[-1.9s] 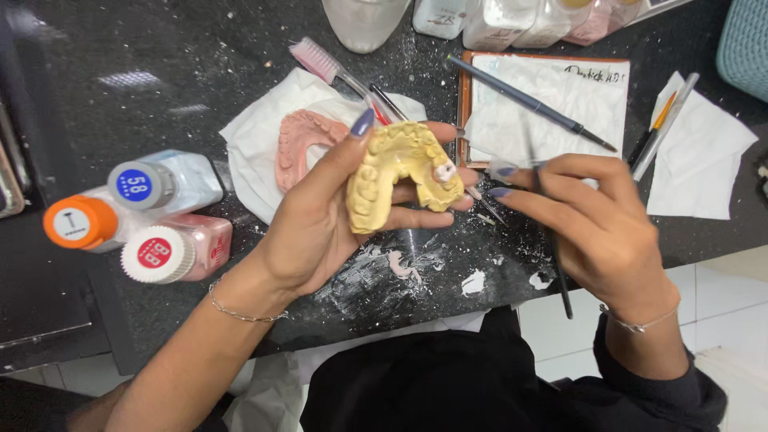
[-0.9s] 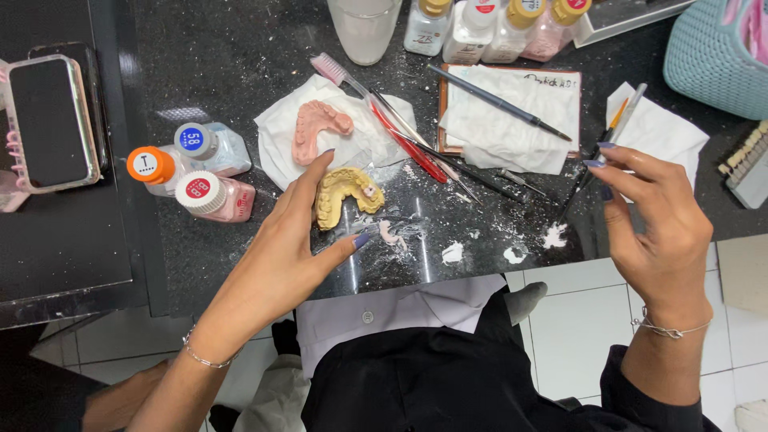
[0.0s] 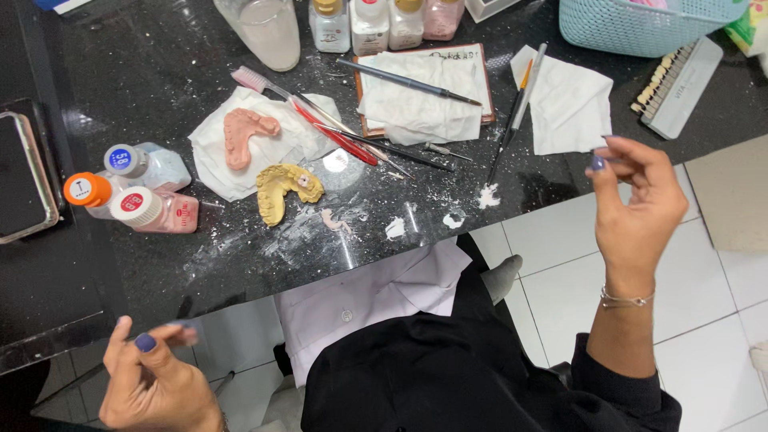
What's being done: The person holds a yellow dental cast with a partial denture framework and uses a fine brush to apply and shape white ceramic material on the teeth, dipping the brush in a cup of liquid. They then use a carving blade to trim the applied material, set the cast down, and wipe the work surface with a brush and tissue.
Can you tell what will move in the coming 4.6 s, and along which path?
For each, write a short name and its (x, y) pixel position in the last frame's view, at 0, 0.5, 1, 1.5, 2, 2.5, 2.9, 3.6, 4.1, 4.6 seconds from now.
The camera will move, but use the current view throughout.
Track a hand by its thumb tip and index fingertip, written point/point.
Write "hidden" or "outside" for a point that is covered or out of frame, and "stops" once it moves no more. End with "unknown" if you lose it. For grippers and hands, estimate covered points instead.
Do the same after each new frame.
silver carving blade: (529, 86) (529, 86) (538, 60) (456, 45) outside outside outside outside outside outside
left hand: (151, 328)/(75, 351) (157, 345)/(75, 384) (183, 268)/(152, 269) (303, 41)/outside (285, 56)/outside (291, 60)/outside (278, 61)/outside (270, 55)/outside (239, 39)/outside (250, 37)/outside
right hand: (600, 162)/(610, 146) (533, 137)/(518, 122) (538, 103)/(519, 89) (469, 50)/(453, 32) outside outside outside outside outside outside

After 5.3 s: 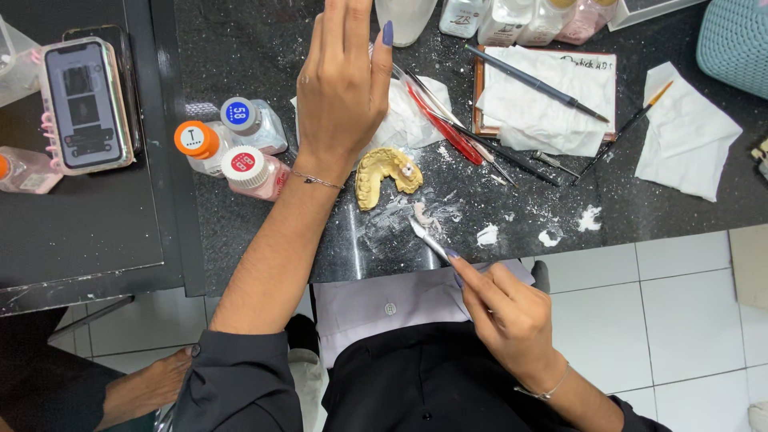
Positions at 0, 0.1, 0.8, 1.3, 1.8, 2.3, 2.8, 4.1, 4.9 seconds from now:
silver carving blade: (449, 259) (454, 247) (448, 259) (454, 254) (460, 250) (462, 257) (475, 254) (495, 234) (484, 234)
left hand: (379, 41)/outside (382, 41)/outside (383, 46)/outside (384, 46)/outside (382, 51)/(367, 4) (378, 49)/(361, 3) (378, 53)/(360, 7) (379, 51)/(360, 6) (363, 57)/outside
right hand: (471, 278)/(462, 249) (471, 276)/(461, 249) (465, 275)/(457, 248) (465, 273)/(457, 246) (463, 275)/(454, 249) (471, 281)/(463, 255) (484, 281)/(474, 256) (510, 260)/(512, 233) unknown

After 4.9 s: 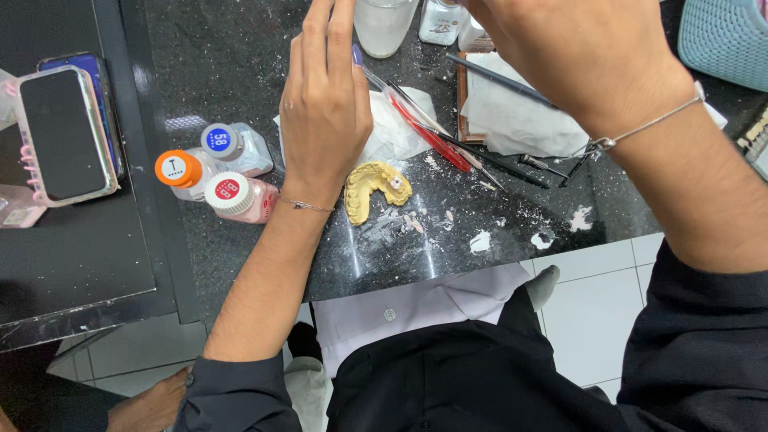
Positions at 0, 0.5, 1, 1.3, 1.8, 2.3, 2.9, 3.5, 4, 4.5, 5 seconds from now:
silver carving blade: (475, 240) (468, 240) (452, 259) (461, 253) (452, 255) (455, 258) (449, 264) (438, 269) (453, 269) stops
left hand: (342, 68)/(338, 1) (343, 70)/(337, 17) (354, 67)/(346, 26) (355, 66)/(348, 22) (357, 67)/(347, 20) (355, 67)/(347, 19) (358, 67)/(348, 22) (357, 69)/(348, 24) (348, 81)/(343, 26) (345, 85)/(334, 26) (354, 77)/(337, 24)

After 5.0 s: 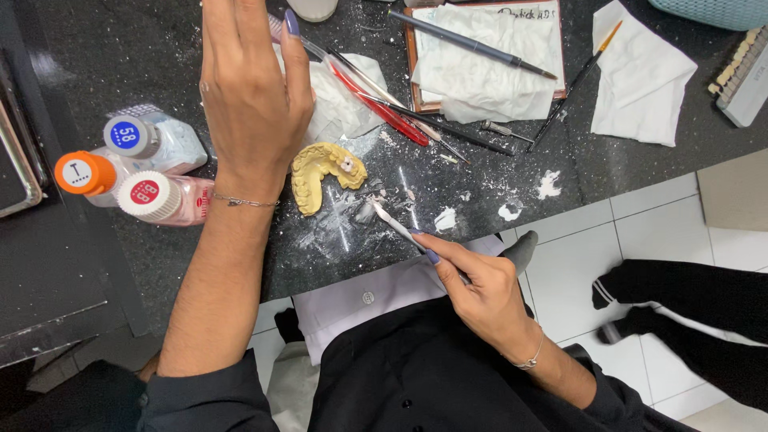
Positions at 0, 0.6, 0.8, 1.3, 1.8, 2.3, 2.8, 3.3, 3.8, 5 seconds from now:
silver carving blade: (416, 241) (414, 254) (421, 244) (433, 230) (416, 232) (447, 223) (455, 231) (410, 232) (419, 229) (411, 228)
left hand: (285, 40)/outside (284, 35)/outside (286, 37)/outside (289, 31)/outside (287, 31)/outside (285, 32)/outside (292, 31)/outside (286, 31)/outside (289, 30)/outside (242, 59)/(201, 7)
right hand: (441, 261)/(427, 234) (431, 266)/(418, 240) (436, 261)/(424, 235) (446, 246)/(436, 220) (441, 261)/(429, 236) (461, 240)/(449, 214) (467, 248)/(459, 221) (431, 263)/(417, 234) (438, 261)/(424, 233) (432, 255)/(418, 232)

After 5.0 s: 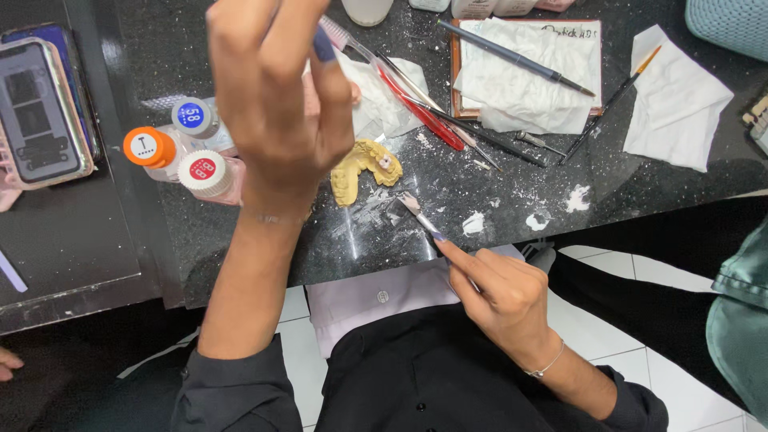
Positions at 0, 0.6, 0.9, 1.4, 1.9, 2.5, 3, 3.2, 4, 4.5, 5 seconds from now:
silver carving blade: (437, 236) (437, 230) (438, 227) (442, 217) (439, 221) (435, 217) (440, 213) (438, 217) (459, 213) (456, 214) (466, 214)
phone in pink-trimmed case: (36, 113) (36, 113) (38, 109) (92, 218) (81, 219) stops
left hand: (310, 64)/(288, 17) (100, 162)/outside (118, 155)/(9, 130) (157, 247)/(91, 250) (140, 227)/(64, 209) (119, 12)/outside (112, 2)/outside outside (119, 5)/outside (115, 3)/outside (113, 3)/outside
right hand: (455, 265)/(444, 241) (455, 253)/(443, 226) (456, 251)/(444, 224) (460, 241)/(448, 214) (456, 244)/(444, 217) (451, 238)/(438, 211) (454, 233)/(442, 205) (458, 235)/(441, 211) (475, 229)/(465, 211) (474, 228)/(462, 209) (482, 228)/(490, 201)

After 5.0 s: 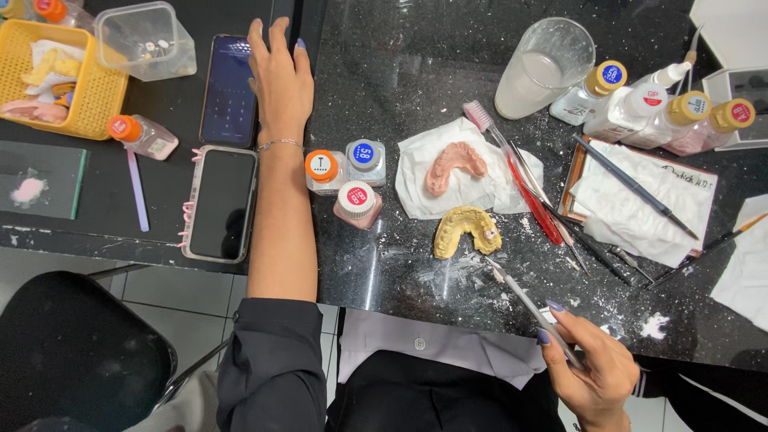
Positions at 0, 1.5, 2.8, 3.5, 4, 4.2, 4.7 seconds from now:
silver carving blade: (534, 312) (509, 350) (510, 331) (515, 335) (523, 343) (532, 329) (521, 330)
left hand: (300, 45)/(282, 16) (276, 55)/(248, 36) (282, 48)/(273, 20) stops
right hand: (545, 331)/(563, 310) (522, 381)/(519, 353) (523, 367)/(516, 336) (531, 373)/(523, 343) (547, 370)/(537, 344) (549, 361)/(542, 335) (536, 361)/(532, 332)

